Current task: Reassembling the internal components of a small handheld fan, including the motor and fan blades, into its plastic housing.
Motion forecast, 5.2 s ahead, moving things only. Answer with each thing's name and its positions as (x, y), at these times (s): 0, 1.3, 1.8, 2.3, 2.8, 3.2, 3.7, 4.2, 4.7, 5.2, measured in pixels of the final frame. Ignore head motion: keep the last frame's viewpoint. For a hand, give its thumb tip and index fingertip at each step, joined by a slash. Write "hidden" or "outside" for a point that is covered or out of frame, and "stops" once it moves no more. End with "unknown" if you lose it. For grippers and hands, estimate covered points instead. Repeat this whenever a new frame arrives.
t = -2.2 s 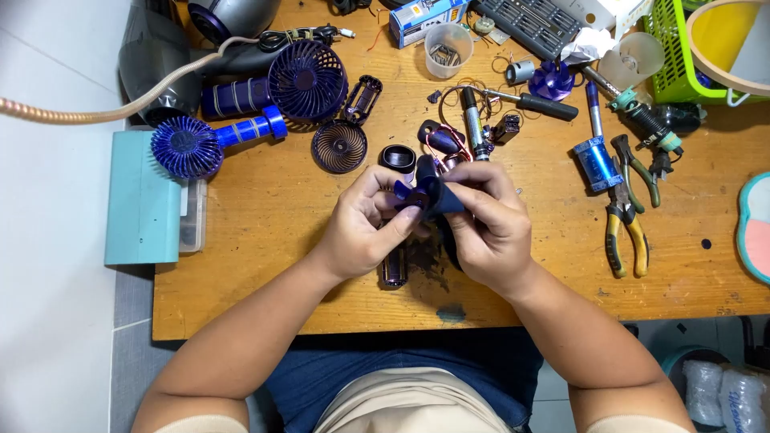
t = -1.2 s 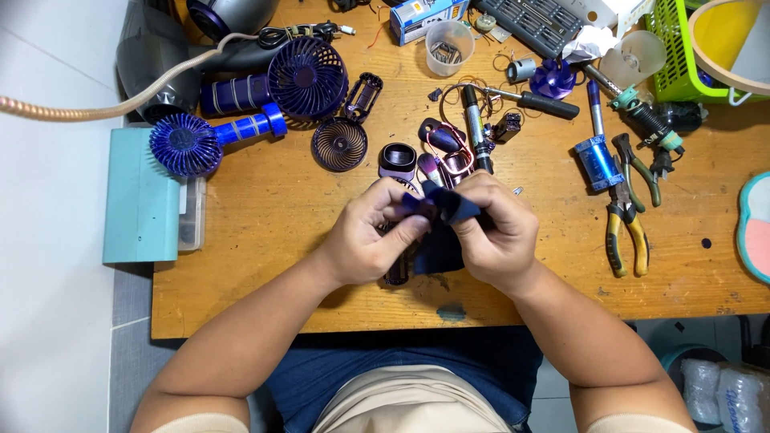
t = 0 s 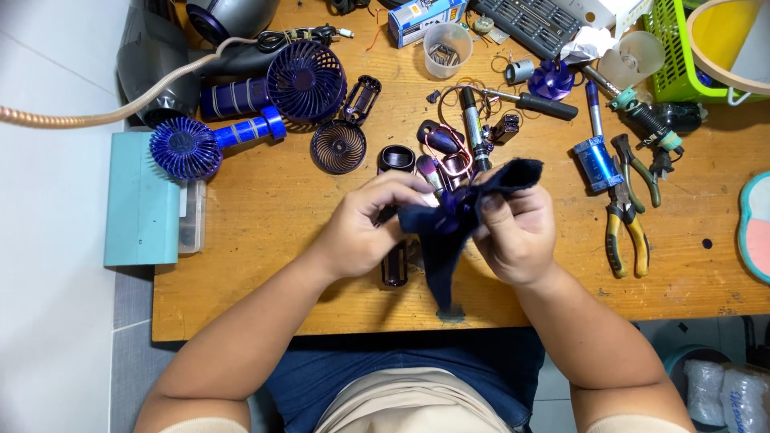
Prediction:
small purple fan blade: (452, 207) (427, 194) (418, 191) (433, 180) (426, 193) (426, 194) (417, 190) (399, 187) hidden hidden
dark blue cloth: (448, 231) (440, 243) (422, 242) (424, 225) (431, 223) (437, 237) (436, 214) (431, 202) (433, 206) (436, 216)
left hand: (424, 219)/(430, 205) (409, 207)/(413, 216) (408, 206)/(410, 203) (393, 175)/(404, 184) (411, 204)/(418, 189) (419, 210)/(432, 199) (408, 207)/(408, 194) (396, 196)/(397, 182) (416, 211)/(420, 193) (421, 216)/(429, 208)
right hand: (481, 202)/(475, 202) (450, 221)/(439, 198) (431, 214)/(435, 209) (454, 188)/(442, 194) (446, 190)/(438, 190) (447, 194)/(447, 195) (436, 203)/(441, 192) (437, 190)/(436, 196) (453, 193)/(450, 199) (452, 193)/(450, 210)

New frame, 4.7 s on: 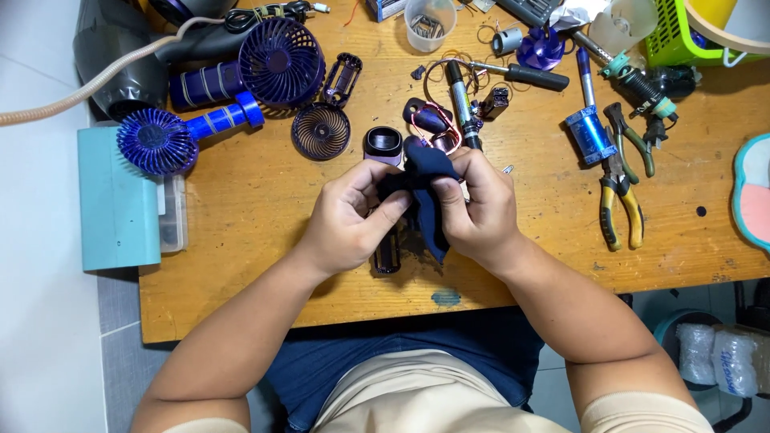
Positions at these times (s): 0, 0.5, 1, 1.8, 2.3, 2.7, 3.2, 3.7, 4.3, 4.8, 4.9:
dark blue cloth: (425, 190) (428, 200) (400, 187) (397, 177) (403, 196) (409, 188) (407, 196) (408, 202) (418, 179) (393, 194) (393, 194)
left hand: (407, 196)/(410, 177) (413, 201)/(420, 193) (383, 180)/(385, 172) (401, 205)/(400, 159) (401, 204)/(411, 165) (393, 206)/(407, 167) (398, 205)/(410, 175) (398, 206)/(410, 172) (396, 206)/(397, 167) (388, 206)/(400, 177) (389, 205)/(394, 174)
right hand: (444, 175)/(442, 182) (443, 176)/(442, 193) (416, 190)/(409, 168) (412, 209)/(408, 166) (413, 214)/(416, 197) (424, 208)/(417, 189) (425, 197)/(416, 192) (428, 197)/(416, 192) (437, 186)/(421, 178) (414, 218)/(401, 188) (407, 218)/(398, 196)

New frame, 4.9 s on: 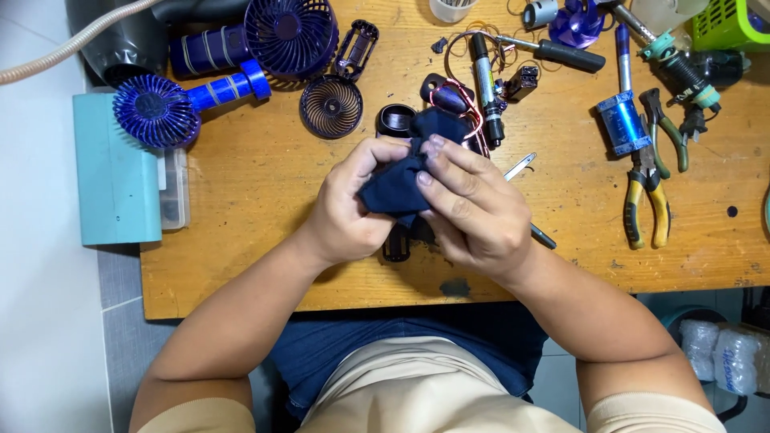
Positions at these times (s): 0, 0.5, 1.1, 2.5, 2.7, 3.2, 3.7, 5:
small purple fan blade: hidden (390, 177) (404, 160) (392, 165) (386, 174) (408, 182) (405, 180) (481, 152)
dark blue cloth: (405, 178) (439, 201) (476, 141) (595, 185) stops
dark purple fan housing with motor and handle: (397, 243) (397, 243) (397, 243) (397, 243) (397, 243) (397, 243) (381, 174) (417, 160)
left hand: (400, 190)/(408, 157) (428, 192)/(420, 164) (408, 161)/(401, 144) (391, 167)/(391, 131) (392, 175)/(394, 125) (396, 159)/(399, 145) (371, 162)/(364, 155) (428, 218)/(394, 127)
right hand: (420, 207)/(411, 182) (459, 182)/(450, 179) (511, 131)/(505, 140) (485, 185)/(485, 140) (401, 199)/(387, 153) (424, 186)/(414, 158) (417, 193)/(414, 162) (468, 177)/(487, 132)

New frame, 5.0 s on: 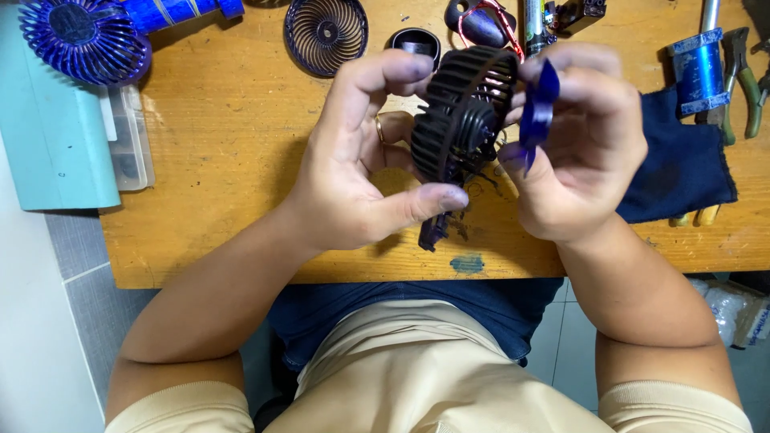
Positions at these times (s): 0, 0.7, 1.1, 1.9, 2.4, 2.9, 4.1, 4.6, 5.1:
small purple fan blade: (538, 114) (503, 91) (478, 121) (481, 127) (484, 130) (480, 103) (472, 116) (471, 128) (454, 117)
dark purple fan housing with motor and handle: (457, 130) (437, 125) (446, 132) (449, 134) (449, 136) (443, 134) (442, 130) (441, 140) (426, 111)
left hand: (456, 201)/(419, 71) (418, 115)/(421, 47) (458, 175)/(432, 62) (461, 193)/(431, 64) (469, 207)/(419, 79) (470, 190)/(406, 74) (462, 191)/(405, 77) (457, 214)/(403, 88) (437, 130)/(420, 41)
right hand: (515, 150)/(548, 84) (492, 128)/(506, 66) (474, 144)/(495, 86) (475, 154)/(498, 97) (485, 142)/(505, 123) (481, 123)/(499, 89) (479, 137)/(493, 120) (485, 150)/(489, 144) (477, 133)/(481, 107)

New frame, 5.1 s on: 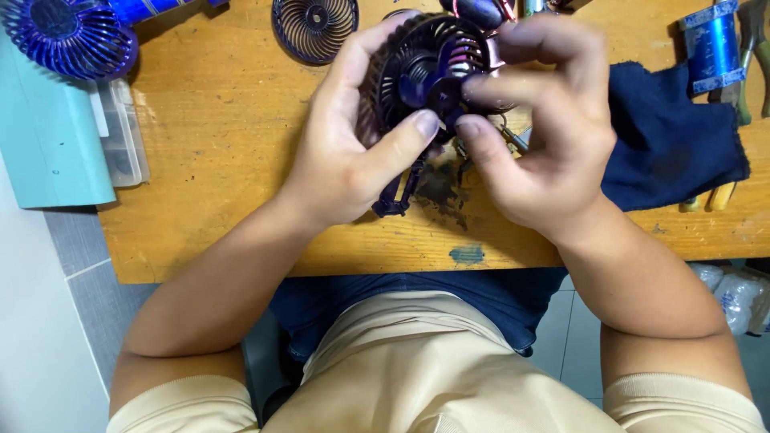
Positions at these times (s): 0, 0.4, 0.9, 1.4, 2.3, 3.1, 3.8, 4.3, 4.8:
small purple fan blade: (448, 101) (452, 114) (448, 133) (454, 134) (454, 135) (455, 121) (452, 120) (446, 113) (447, 112)
dark purple fan housing with motor and handle: (419, 96) (448, 103) (447, 117) (452, 121) (453, 122) (451, 121) (447, 123) (441, 127) (442, 116)
left hand: (430, 116)/(410, 21) (448, 135)/(444, 48) (439, 155)/(439, 67) (444, 152)/(442, 71) (444, 153)/(443, 76) (445, 140)/(449, 72) (443, 136)/(447, 81) (439, 126)/(447, 80) (440, 131)/(440, 74)
right hand: (472, 117)/(476, 89) (461, 139)/(469, 43) (463, 146)/(468, 51) (469, 146)/(476, 61) (468, 145)/(478, 70) (466, 135)/(475, 66) (460, 131)/(463, 73) (457, 122)/(455, 78) (461, 124)/(460, 48)

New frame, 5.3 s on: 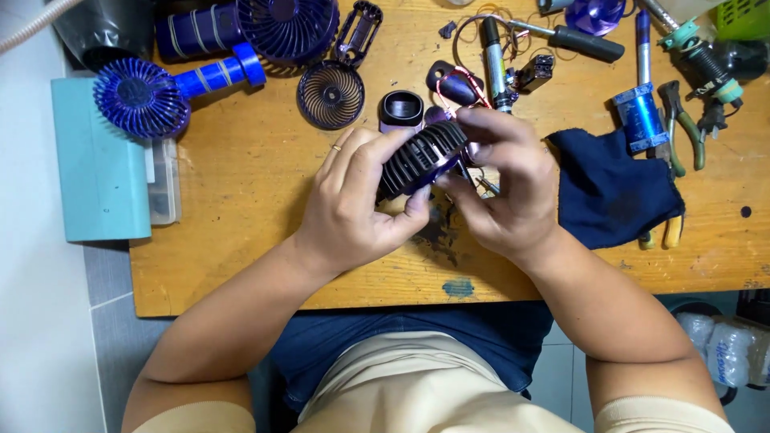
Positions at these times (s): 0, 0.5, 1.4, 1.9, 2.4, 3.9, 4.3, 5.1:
small purple fan blade: (433, 172) (432, 181) (420, 174) (423, 177) (425, 182) (405, 166) stops
dark purple fan housing with motor and handle: (421, 160) (421, 168) (399, 181) (404, 192) (405, 197) (407, 183) stops
left hand: (419, 182)/(404, 131) (421, 186)/(405, 138) (394, 144)/(413, 125) (395, 152)/(434, 137) (400, 156)/(434, 136) (383, 148)/(373, 116) (358, 125)/(330, 89) (380, 106)/(356, 101)
right hand: (442, 178)/(482, 155) (443, 178)/(449, 159) (417, 181)/(421, 160) (423, 193)/(422, 175) (422, 195)/(422, 177) (499, 99)/(513, 126) (555, 100)/(510, 126) unknown

